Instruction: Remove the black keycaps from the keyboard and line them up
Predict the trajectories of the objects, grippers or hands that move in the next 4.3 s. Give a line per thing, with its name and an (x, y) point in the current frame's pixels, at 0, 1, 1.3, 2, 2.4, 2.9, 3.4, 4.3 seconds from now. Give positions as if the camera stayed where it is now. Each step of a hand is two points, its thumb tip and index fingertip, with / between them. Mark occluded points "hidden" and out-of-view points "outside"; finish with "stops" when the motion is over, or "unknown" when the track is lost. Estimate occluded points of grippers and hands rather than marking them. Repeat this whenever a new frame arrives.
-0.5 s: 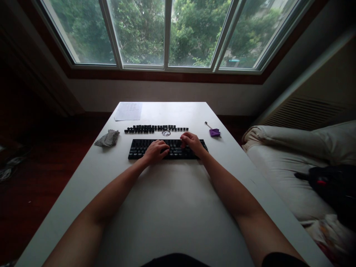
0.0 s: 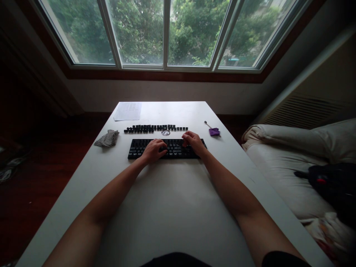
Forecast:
small keycap puller: (184, 143) (184, 143) (183, 143) (183, 143) (182, 143) (182, 143) (183, 142) (175, 137)
black keycap: (166, 148) (168, 147) (160, 136) (157, 130) stops
left hand: (166, 151)/(167, 149) (163, 152)/(168, 150) (159, 142)/(162, 138) (156, 132)/(160, 128) (156, 132)/(159, 128) (156, 131)/(159, 129) (155, 131)/(159, 129) (167, 150)/(169, 146)
right hand: (183, 136)/(184, 138) (182, 137)/(183, 139) (182, 137)/(183, 139) (181, 137)/(182, 139) (181, 137)/(182, 139) (181, 138)/(181, 139) (182, 135)/(182, 137) (178, 134)/(175, 132)

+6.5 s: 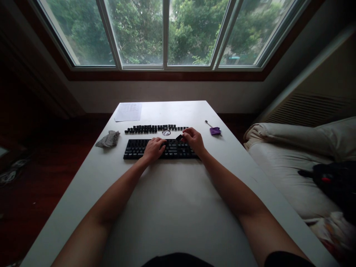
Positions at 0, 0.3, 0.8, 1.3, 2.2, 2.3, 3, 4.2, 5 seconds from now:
black keycap: hidden hidden hidden (169, 148) (168, 144) (166, 141) (159, 130) stops
left hand: (165, 146)/(167, 142) (165, 145)/(167, 144) (167, 151)/(170, 148) (169, 152)/(171, 150) (166, 148)/(170, 144) (164, 145)/(168, 142) (158, 132)/(161, 129) (160, 132)/(160, 130) (164, 141)/(164, 140)

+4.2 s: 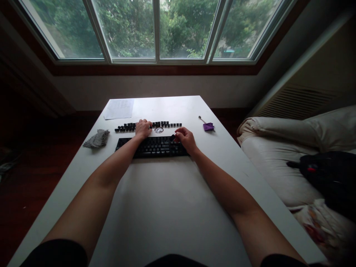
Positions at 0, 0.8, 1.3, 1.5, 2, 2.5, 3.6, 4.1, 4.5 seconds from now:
small keycap puller: (173, 136) (171, 132) (164, 133) (163, 133) (161, 134) (163, 139) (167, 142) (171, 143) (175, 140)
left hand: (151, 129)/(152, 127) (155, 139)/(156, 138) (158, 146)/(159, 144) (158, 146)/(159, 144) (158, 146)/(158, 144) (158, 146)/(159, 144) (159, 148)/(161, 144) stops
right hand: (177, 133)/(176, 133) (174, 130)/(173, 129) (165, 132)/(163, 132) (163, 131)/(163, 131) (161, 132)/(160, 133) (163, 138)/(164, 139) (167, 140)/(168, 141) (169, 139)/(171, 140) (175, 136)/(177, 137)

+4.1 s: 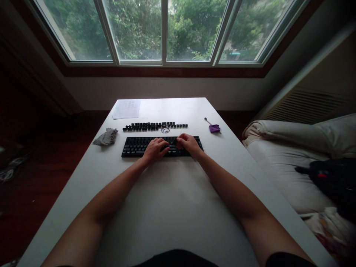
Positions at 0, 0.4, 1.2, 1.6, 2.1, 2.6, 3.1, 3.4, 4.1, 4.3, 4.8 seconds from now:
small keycap puller: (179, 143) (182, 141) (182, 139) (183, 139) (183, 139) (183, 139) (181, 137) (181, 133) (179, 137) stops
black keycap: (167, 145) (166, 146) (159, 129) (160, 127) (160, 128) (161, 128) hidden hidden hidden hidden hidden
left hand: (169, 149)/(169, 146) (166, 149)/(169, 145) (159, 132)/(161, 128) (160, 129)/(162, 127) (160, 130)/(162, 127) (161, 129)/(161, 127) (164, 131)/(165, 131) (168, 142)/(170, 141) (173, 145)/(172, 143) stops
right hand: (176, 139)/(178, 141) (182, 136)/(184, 137) (183, 135)/(184, 137) (183, 136)/(184, 137) (183, 136)/(184, 137) (183, 136)/(184, 137) (183, 133)/(184, 135) (183, 130)/(183, 132) (182, 135)/(180, 134) (181, 134)/(180, 131) (182, 131)/(181, 133)

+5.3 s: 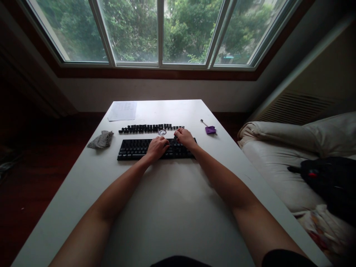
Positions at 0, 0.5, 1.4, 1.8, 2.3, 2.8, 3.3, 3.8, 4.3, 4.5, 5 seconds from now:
black keycap: hidden hidden hidden hidden hidden hidden (169, 144) (163, 141) (161, 129) stops
left hand: (169, 146)/(169, 145) (169, 146)/(169, 145) (169, 146)/(169, 145) (169, 145)/(169, 143) (169, 145)/(169, 144) (169, 145)/(169, 144) (169, 145)/(169, 143) (164, 143)/(164, 140) (161, 131)/(162, 129) stops
right hand: (176, 132)/(175, 135) (171, 135)/(171, 138) (176, 137)/(174, 141) (179, 136)/(175, 140) (177, 138)/(175, 140) (175, 141)/(174, 142) (177, 140)/(175, 141) (181, 139)/(179, 141) stops

